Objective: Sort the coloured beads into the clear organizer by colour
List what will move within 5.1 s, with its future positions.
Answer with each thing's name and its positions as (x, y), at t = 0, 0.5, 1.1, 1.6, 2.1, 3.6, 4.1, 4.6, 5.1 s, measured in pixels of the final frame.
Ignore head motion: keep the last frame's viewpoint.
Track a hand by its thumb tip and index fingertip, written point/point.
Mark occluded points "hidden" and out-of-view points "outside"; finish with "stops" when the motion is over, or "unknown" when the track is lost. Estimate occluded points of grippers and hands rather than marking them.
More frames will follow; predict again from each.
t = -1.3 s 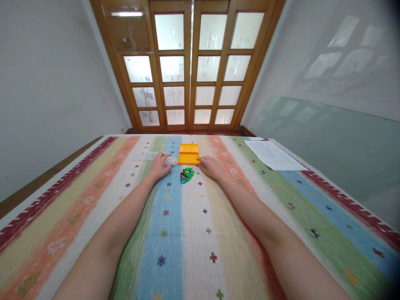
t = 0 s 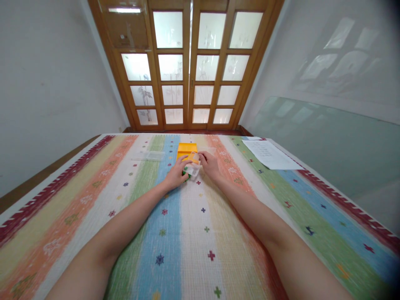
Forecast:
clear plastic box with white label: (191, 166) (176, 157) (168, 156) (171, 154) stops
left hand: (187, 173)/(193, 163) (175, 163)/(176, 162) (168, 161)/(169, 161) (169, 164)/(170, 162) (169, 164)/(170, 162) (178, 163)/(180, 163) (179, 162)/(181, 163) (177, 162)/(180, 161) (172, 163)/(177, 161)
right hand: (201, 155)/(197, 154) (200, 156)/(198, 153) (201, 160)/(198, 160) (203, 163)/(201, 164) stops

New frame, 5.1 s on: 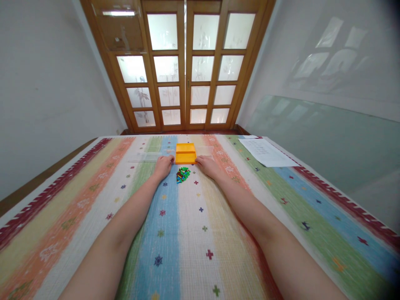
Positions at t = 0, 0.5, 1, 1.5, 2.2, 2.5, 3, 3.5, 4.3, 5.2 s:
clear plastic hinged box: (152, 157) (152, 157) (152, 157) (152, 157) (152, 157) (152, 157) (152, 157) (152, 157) (165, 162) (182, 163)
left hand: (170, 164)/(175, 161) (170, 163)/(175, 161) (171, 163)/(174, 159) (173, 166)/(175, 162) (171, 165)/(176, 163) (172, 163)/(176, 163) (171, 164)/(176, 163) (156, 162)/(157, 154) (170, 167)/(169, 155) (184, 166)/(180, 155)
right hand: (198, 163)/(196, 164) (197, 163)/(195, 164) (199, 162)/(196, 158) (199, 161)/(198, 160) (198, 162)/(197, 161) (198, 161)/(197, 161) (198, 162)/(197, 161) (200, 161)/(199, 160) (191, 161)/(189, 159) (189, 164)/(188, 162)

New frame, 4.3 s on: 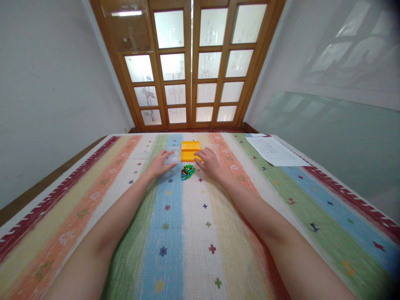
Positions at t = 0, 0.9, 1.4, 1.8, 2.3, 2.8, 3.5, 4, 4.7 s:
clear plastic hinged box: (170, 159) (186, 161) (186, 159) (186, 159) (185, 160) (188, 160) (168, 155) (161, 153) (160, 150)
left hand: (175, 164)/(174, 153) (189, 163)/(185, 153) (189, 163)/(186, 151) (189, 163)/(185, 151) (189, 163)/(184, 153) (186, 166)/(185, 150) (165, 156)/(163, 147) (158, 157)/(156, 150) (169, 161)/(171, 157)
right hand: (196, 159)/(194, 156) (194, 162)/(193, 159) (194, 161)/(195, 162) (194, 160)/(195, 163) (193, 164)/(188, 160) (200, 157)/(196, 152) (206, 153)/(202, 151) (205, 160)/(203, 154) (202, 161)/(200, 161)

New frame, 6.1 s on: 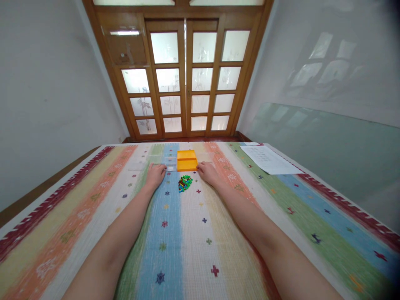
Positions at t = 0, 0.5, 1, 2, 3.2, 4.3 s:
clear plastic hinged box: (138, 165) (138, 165) (138, 165) (138, 165) (135, 168) (182, 173)
left hand: (165, 170)/(168, 169) (165, 171)/(168, 169) (166, 172)/(168, 169) (149, 164)/(151, 161) (140, 169)/(131, 165) (184, 173)/(179, 161)
right hand: (199, 169)/(197, 169) (198, 170)/(197, 170) (199, 169)/(196, 169) (201, 167)/(199, 161) (201, 166)/(198, 164) (187, 174)/(186, 174)

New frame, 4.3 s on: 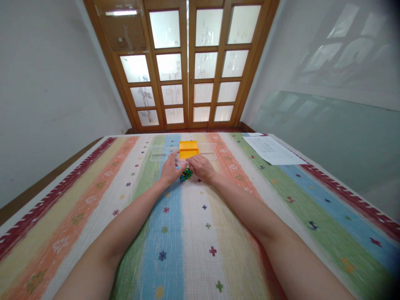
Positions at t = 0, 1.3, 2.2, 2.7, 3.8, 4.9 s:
clear plastic hinged box: (182, 163) hidden (142, 154) stops
right hand: (188, 165)/(187, 165) (200, 154)/(198, 154) (198, 157)/(197, 161) stops

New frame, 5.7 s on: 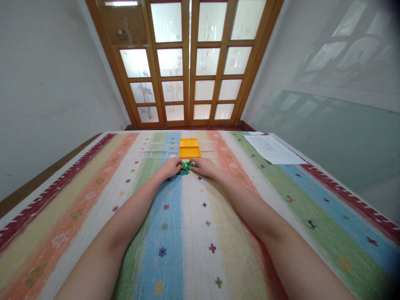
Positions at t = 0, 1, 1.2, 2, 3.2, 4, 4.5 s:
right hand: (190, 169)/(190, 165) (191, 163)/(186, 162) (192, 163)/(188, 162) (191, 162)/(185, 162) (189, 170)/(189, 169) (187, 179)/(185, 169) (191, 166)/(191, 164)

